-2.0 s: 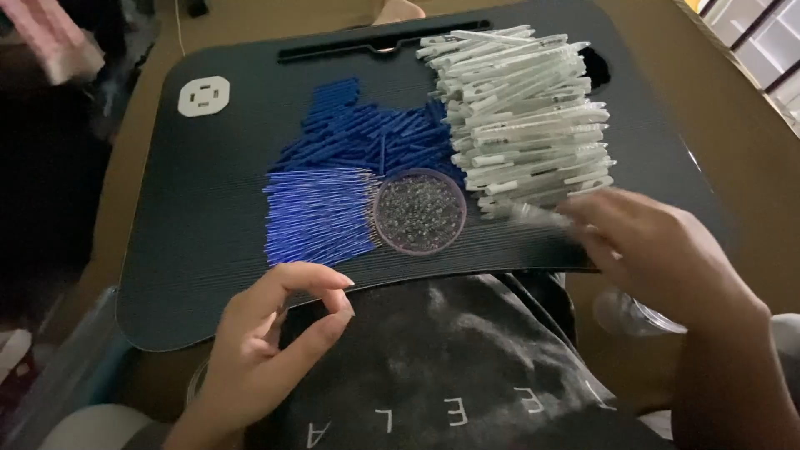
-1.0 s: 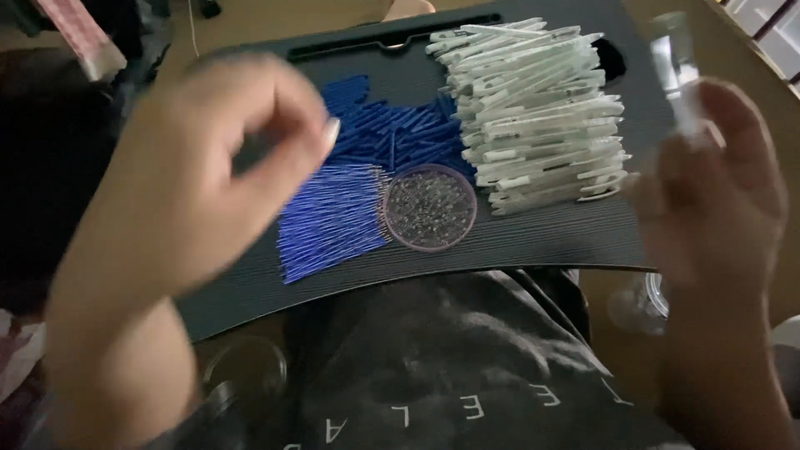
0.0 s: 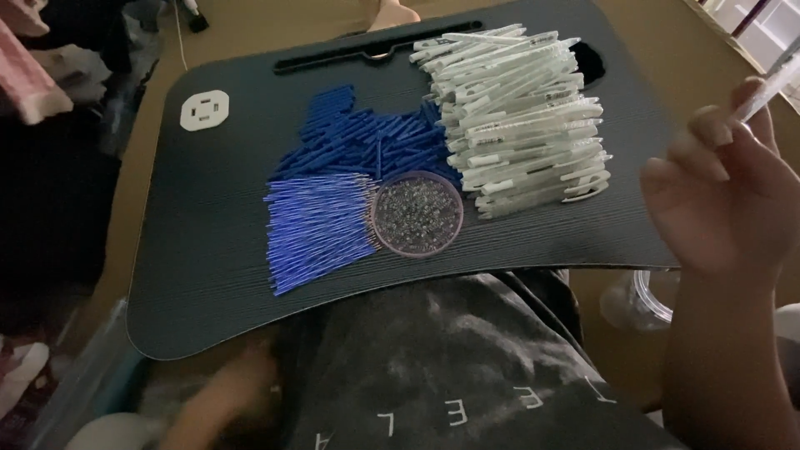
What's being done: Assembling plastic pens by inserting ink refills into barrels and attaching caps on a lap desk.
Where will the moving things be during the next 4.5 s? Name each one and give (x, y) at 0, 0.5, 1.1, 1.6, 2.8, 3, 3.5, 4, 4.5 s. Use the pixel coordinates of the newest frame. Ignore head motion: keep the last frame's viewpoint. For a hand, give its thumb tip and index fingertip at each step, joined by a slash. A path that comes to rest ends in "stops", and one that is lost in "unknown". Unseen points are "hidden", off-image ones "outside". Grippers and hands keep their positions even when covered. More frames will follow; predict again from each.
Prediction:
clear pen barrel with white clip: (769, 85) (754, 78) (760, 76) (681, 100) (502, 209) (496, 212) (442, 203) (300, 207) (298, 211)
left hand: (270, 404)/(279, 385) (251, 426)/(254, 336) outside/(315, 373) (298, 258)/(301, 210) (425, 212)/(434, 199) (428, 219)/(439, 208) (425, 208)/(415, 169) (297, 177)/(277, 136) (314, 190)/(289, 151)
right hand: (735, 135)/(750, 94) (722, 142)/(729, 95) (727, 141)/(727, 99) (649, 150)/(667, 134) (518, 220)/(509, 204) (513, 222)/(502, 209) (463, 234)/(443, 209) (378, 165)/(362, 154) (351, 182)/(334, 180)

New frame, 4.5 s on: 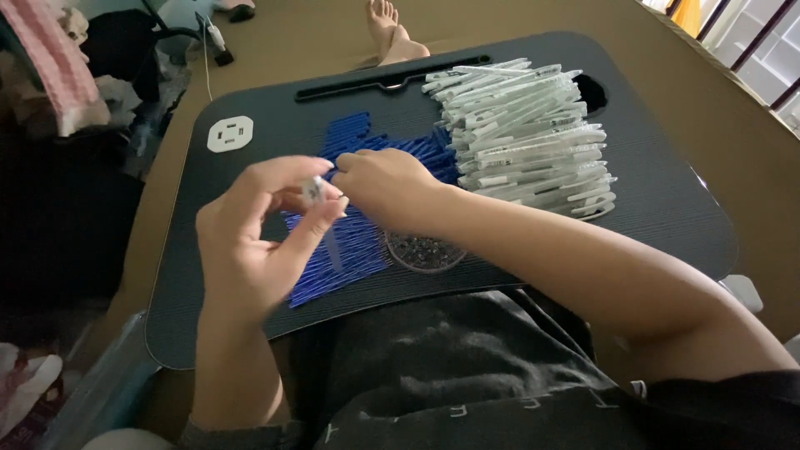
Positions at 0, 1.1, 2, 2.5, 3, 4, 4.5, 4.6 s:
clear pen barrel with white clip: (325, 222) (321, 221) (323, 218) (319, 216) (328, 208) (349, 211) (346, 266) (345, 273)
blue ink refill: hidden (345, 67) (327, 237) (323, 239) hidden hidden (339, 282) (337, 289)
dark blue pen plunger cap: hidden hidden (374, 165) (353, 134) (355, 134) hidden hidden hidden
left hand: (340, 204)/(320, 168) (345, 199)/(305, 137) (338, 188)/(294, 125) (342, 193)/(294, 128) (356, 200)/(316, 137) (378, 198)/(342, 159) (370, 212)/(353, 172) (368, 212)/(373, 205)
right hand: (367, 201)/(351, 199) (324, 142)/(327, 148) (412, 191)/(383, 183) (360, 135)/(344, 124) (367, 98)/(352, 96) (373, 134)/(411, 152) (363, 170)/(403, 187) (370, 188)/(407, 194)

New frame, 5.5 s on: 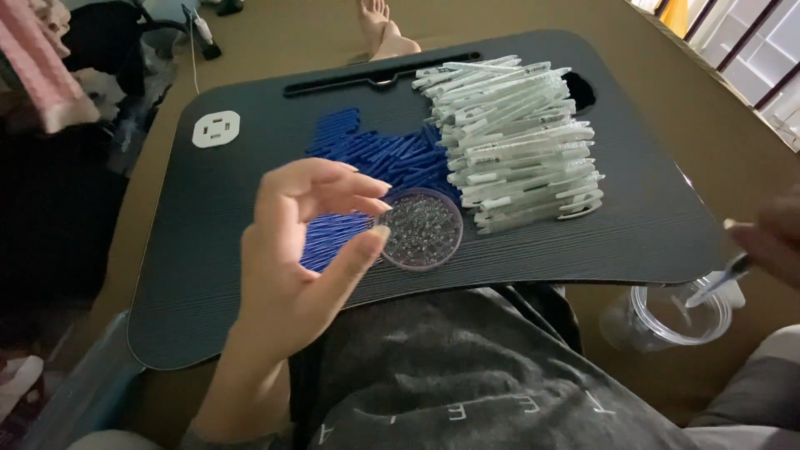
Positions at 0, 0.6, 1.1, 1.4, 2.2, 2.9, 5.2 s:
clear pen barrel with white clip: hidden hidden (539, 211) (539, 211) (522, 220) (292, 201) (237, 287)
left hand: (380, 233)/(351, 177) (363, 223)/(335, 174) (355, 223)/(330, 172) (354, 221)/(328, 173) (369, 219)/(362, 179) (271, 198)/(312, 191) (260, 285)/(285, 264)
right hand: (721, 234)/(778, 257) (604, 236)/(616, 227) (575, 230)/(554, 232) (567, 229)/(540, 219) (528, 215)/(526, 208) (525, 272)/(506, 259) unknown

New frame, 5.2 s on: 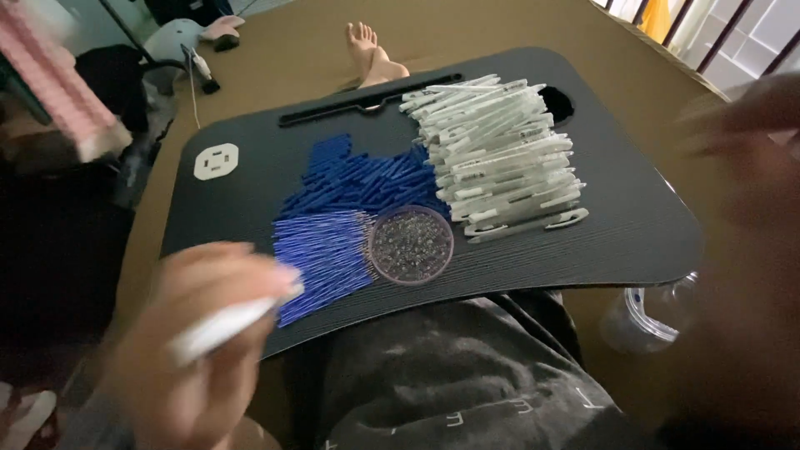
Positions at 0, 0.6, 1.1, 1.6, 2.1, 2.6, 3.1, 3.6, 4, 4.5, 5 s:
clear pen barrel with white clip: (235, 320) (353, 221) (375, 242) (369, 239) (365, 249) (369, 249) (353, 252) (299, 229) (291, 225) (305, 223) (309, 221)
blue ink refill: hidden hidden hidden hidden hidden hidden hidden hidden hidden (275, 40) (272, 65)
left hand: (255, 317)/(279, 295) (358, 239)/(360, 217) (378, 241)/(389, 216) (374, 242)/(385, 215) (378, 243)/(390, 210) (377, 245)/(394, 213) (353, 233)/(361, 174) (285, 196)/(272, 142) (278, 192)/(269, 139) (305, 196)/(298, 156) (316, 197)/(312, 171)

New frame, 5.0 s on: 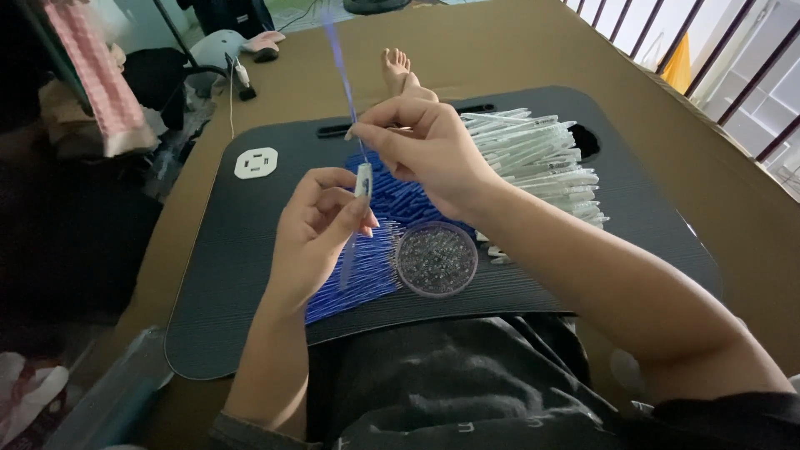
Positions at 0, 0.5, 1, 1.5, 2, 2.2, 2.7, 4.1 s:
clear pen barrel with white clip: (355, 225) (352, 217) (353, 216) (355, 216) (351, 214) (352, 214) (350, 233) (367, 252)
blue ink refill: (344, 77) (363, 95) (353, 232) (353, 232) (346, 231) (347, 231) hidden (361, 271)
dark blue pen plunger cap: hidden hidden hidden hidden (376, 130) (372, 145) (376, 171) (391, 181)
left hand: (365, 202)/(363, 178) (356, 199)/(358, 178) (356, 201)/(359, 179) (355, 202)/(359, 182) (356, 201)/(365, 184) (354, 201)/(368, 185) (350, 206)/(382, 212) (375, 225)/(374, 200)
right hand: (364, 135)/(354, 125) (355, 147)/(347, 142) (418, 184)/(413, 184) (421, 188)/(417, 186) (388, 103)/(382, 84) (383, 117)/(376, 101) (386, 147)/(373, 152) (381, 169)/(381, 184)

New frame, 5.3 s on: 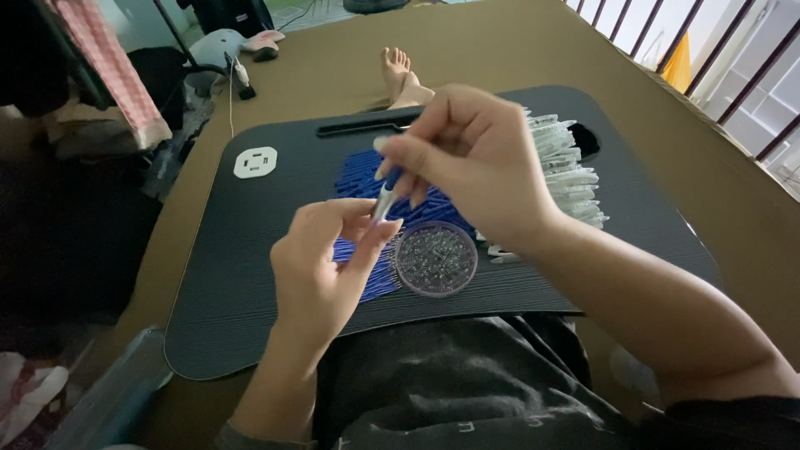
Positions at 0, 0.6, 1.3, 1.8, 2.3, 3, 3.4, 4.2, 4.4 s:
clear pen barrel with white clip: (375, 222) (364, 245) (388, 167) (428, 117) (425, 125) (506, 224) (466, 268) (530, 173) (562, 150)
blue ink refill: hidden (365, 262) (389, 166) (423, 126) (412, 150) (344, 147) (346, 148) (386, 173) (395, 189)
dark blue pen plunger cap: (392, 179) hidden hidden (457, 108) (451, 112) hidden hidden hidden (508, 143)
small metal spring: hidden hidden hidden hidden hidden hidden hidden (438, 186) (442, 162)
left hand: (394, 233)/(375, 212) (369, 222)/(376, 198) (334, 178)/(357, 169) (377, 199)/(407, 187) (382, 202)/(415, 186) (328, 191)/(354, 190) (324, 194)/(350, 191) (343, 206)/(368, 201) (349, 214)/(370, 208)
right hand: (387, 145)/(405, 150) (409, 136)/(408, 149) (413, 144)/(411, 144) (414, 119)/(413, 106) (417, 111)/(419, 111) (485, 173)/(470, 175) (462, 250)/(464, 246) (456, 180)/(449, 185) (457, 156)/(455, 152)

